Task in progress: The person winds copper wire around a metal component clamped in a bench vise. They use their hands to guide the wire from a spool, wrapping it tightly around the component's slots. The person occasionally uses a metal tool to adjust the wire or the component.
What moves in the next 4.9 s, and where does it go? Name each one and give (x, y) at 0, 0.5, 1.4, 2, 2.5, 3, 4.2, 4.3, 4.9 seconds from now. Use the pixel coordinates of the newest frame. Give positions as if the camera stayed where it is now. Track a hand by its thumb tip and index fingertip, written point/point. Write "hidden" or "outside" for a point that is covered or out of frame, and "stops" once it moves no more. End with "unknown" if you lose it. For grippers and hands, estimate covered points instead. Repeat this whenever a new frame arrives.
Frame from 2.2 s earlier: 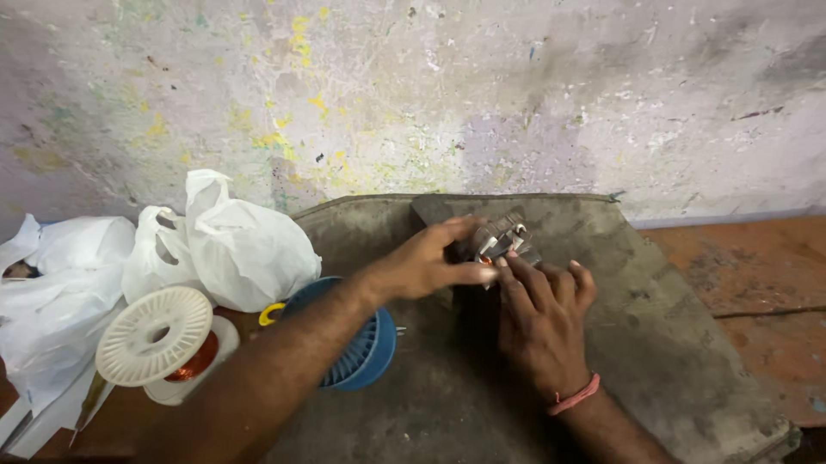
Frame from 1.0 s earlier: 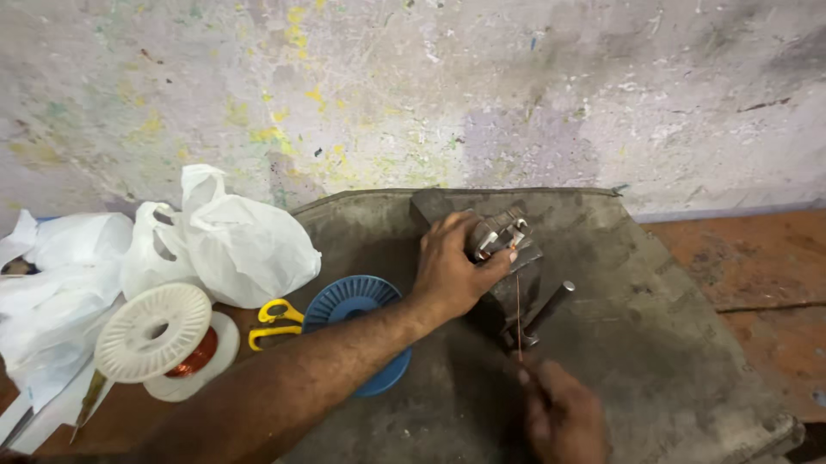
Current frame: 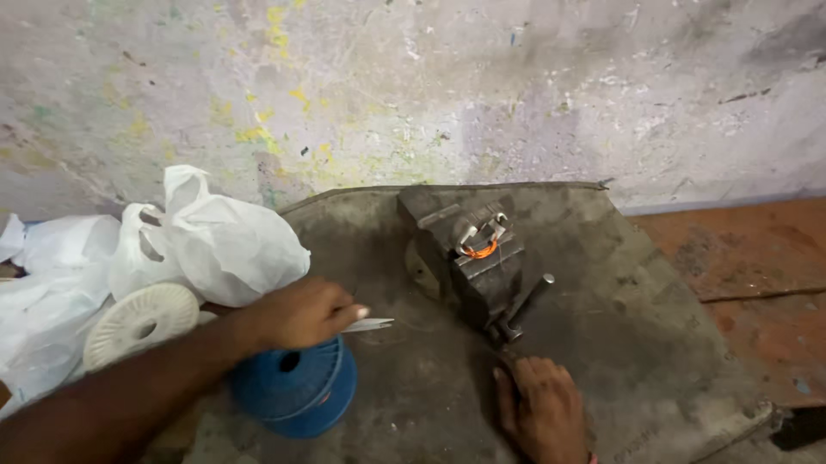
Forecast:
thin copper wire: (505, 307) (498, 269) (559, 334) (524, 264) (498, 244) (484, 240) (480, 252) (478, 252) (491, 253)
left hand: (362, 317)/(340, 328) (546, 362)/(577, 334) (528, 365)/(518, 350) (504, 271)/(483, 283) (484, 225)/(466, 237) (467, 204)/(474, 167) (439, 210)/(472, 169) (443, 210)/(472, 178) (466, 230)/(478, 206)
right hand: (502, 374)/(509, 363) (499, 376)/(511, 358) (596, 356)/(593, 340) (541, 252)/(547, 249) (504, 250)/(516, 252) (500, 237)/(507, 239) (516, 279)/(486, 244) (516, 282)/(483, 244) (517, 292)/(501, 248)

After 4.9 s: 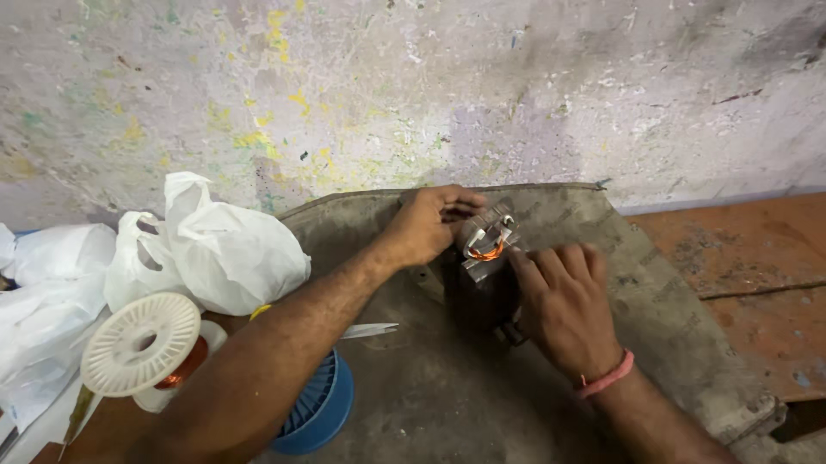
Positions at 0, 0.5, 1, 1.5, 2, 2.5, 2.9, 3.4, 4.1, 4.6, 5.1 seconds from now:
thin copper wire: (498, 253) (519, 283) (502, 255) (491, 249) (501, 248) (505, 258) (509, 293) (513, 293) (502, 262) (568, 277) (516, 250)
left hand: (471, 229)/(482, 205) (480, 230)/(488, 211) (475, 230)/(486, 214) (467, 231)/(488, 217) (498, 263)/(488, 215) (496, 253)/(483, 204) (492, 256)/(482, 202) (497, 254)/(479, 200) (516, 351)/(519, 325) (520, 274)/(507, 279) (494, 251)/(473, 269)
right hand: (527, 292)/(510, 248) (536, 348)/(530, 315) (517, 312)/(516, 274) (500, 287)/(487, 250) (500, 284)/(494, 259) (506, 304)/(514, 276) (515, 335)/(526, 324) (519, 346)/(522, 332) (536, 348)/(541, 340) (613, 284)/(614, 269) (535, 260)/(542, 259)

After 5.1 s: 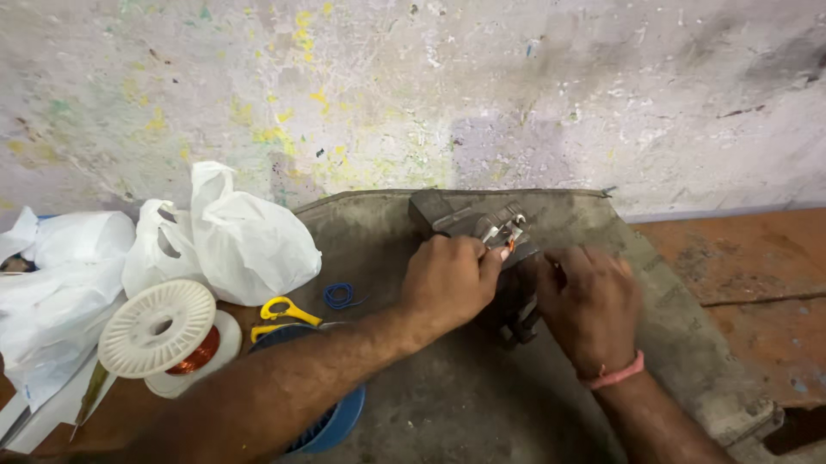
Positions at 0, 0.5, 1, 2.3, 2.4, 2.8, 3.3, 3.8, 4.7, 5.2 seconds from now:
thin copper wire: (525, 251) (497, 253) (498, 253) (512, 253) (517, 256) (530, 287) (516, 271) (497, 254) (513, 287) (512, 276)
left hand: (505, 252)/(482, 268) (480, 201)/(472, 178) (482, 212)/(493, 191) (474, 233)/(489, 189) (475, 233)/(492, 191) (478, 233)/(496, 209) (480, 233)/(495, 214) stops
right hand: (544, 261)/(550, 261) (515, 242)/(527, 246) (519, 244)/(522, 242) (529, 271)/(532, 261) (534, 283)/(532, 263) (550, 339)/(546, 318) (526, 345)/(529, 320) (513, 298)/(502, 255) (513, 333)/(537, 309) (497, 324)/(512, 318)

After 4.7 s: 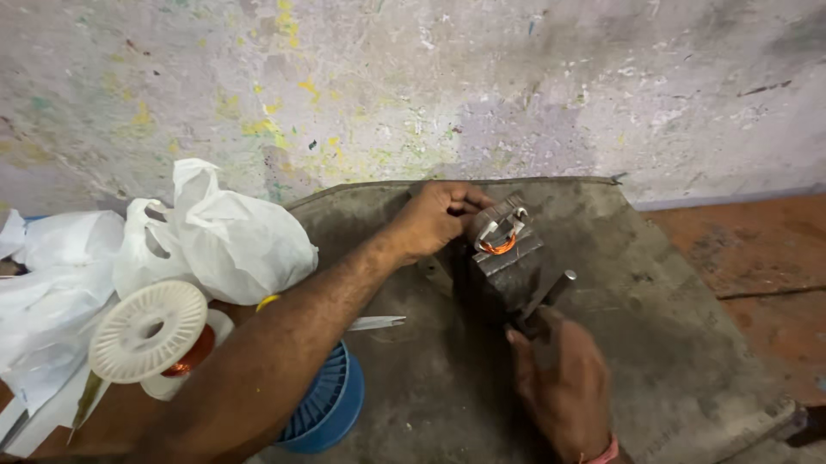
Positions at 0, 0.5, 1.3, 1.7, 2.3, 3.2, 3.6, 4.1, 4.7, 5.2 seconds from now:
thin copper wire: (518, 284) (516, 271) (525, 344) (513, 265) (509, 259) (508, 256) (533, 251) (524, 257) (505, 245) (498, 247)
left hand: (481, 225)/(497, 209) (479, 222)/(495, 208) (508, 285)/(526, 262) (535, 337)/(523, 324) (524, 280)/(509, 296) (512, 273)/(505, 286) (507, 267)/(508, 273) (497, 263)/(495, 272) (478, 229)/(461, 252) (485, 187)/(495, 164)
right hand: (517, 332)/(541, 308) (500, 322)/(515, 315) (546, 384)/(547, 372) (609, 339)/(596, 336) (572, 436)/(567, 427) (566, 335)/(570, 257) (567, 272)/(555, 235) (557, 266)/(563, 262) (524, 238)/(537, 241) (516, 236)/(529, 245)

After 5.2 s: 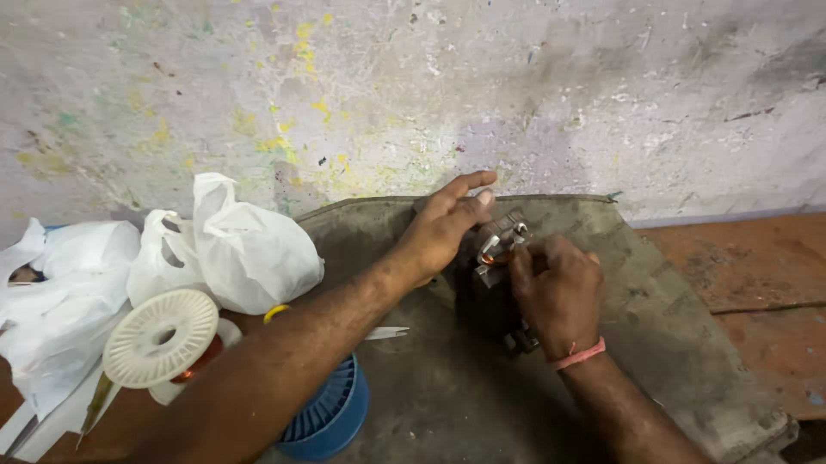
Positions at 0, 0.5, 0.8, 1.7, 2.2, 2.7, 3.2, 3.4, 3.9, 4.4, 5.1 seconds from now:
thin copper wire: (499, 258) (492, 253) (491, 256) (490, 256) (494, 259) (508, 257) (508, 256) (515, 259) (577, 348) (505, 259) (490, 258)
left hand: (487, 201)/(495, 180) (483, 205)/(494, 168) (473, 210)/(486, 176) (481, 218)/(466, 227) (471, 238)/(473, 236) (463, 237)/(465, 231) (462, 237)/(464, 232) (461, 235)/(461, 231) (471, 238)/(477, 229) (473, 239)/(488, 224) (481, 238)/(491, 221)
right hand: (516, 248)/(528, 257) (518, 269)/(509, 243) (505, 280)/(504, 249) (517, 285)/(497, 256) (519, 282)/(507, 255) (529, 271)/(529, 259) (525, 268)/(532, 254) (544, 303)/(545, 295) (638, 405)/(636, 383) (568, 305)/(567, 266) (511, 285)/(501, 257)

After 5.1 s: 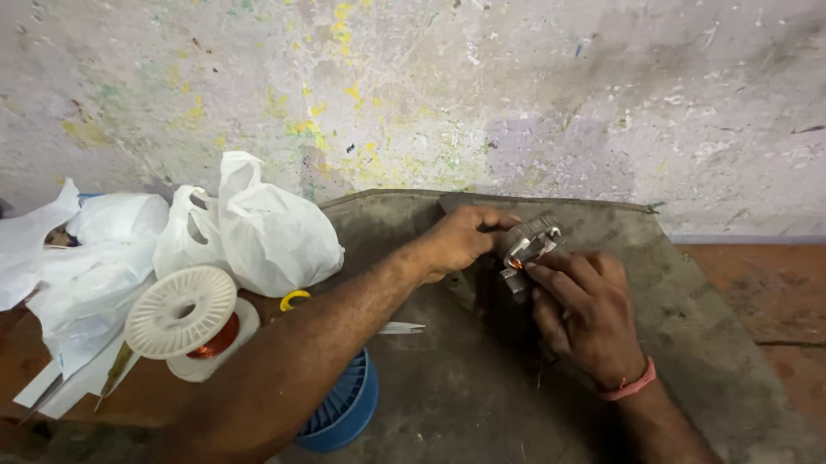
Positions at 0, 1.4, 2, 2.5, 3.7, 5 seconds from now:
thin copper wire: (518, 264) (534, 264) (555, 289) (546, 315) (540, 307) (544, 302)
left hand: (509, 242)/(522, 224) (533, 264)/(517, 230) (533, 269)/(512, 232) (539, 269)/(524, 250) (492, 216)/(509, 219) (632, 262)/(628, 254)
right hand: (539, 295)/(530, 265) (553, 293)/(538, 263) (568, 334)/(574, 323) (548, 376)/(543, 358) (532, 398)/(531, 388) (534, 398)/(530, 385)

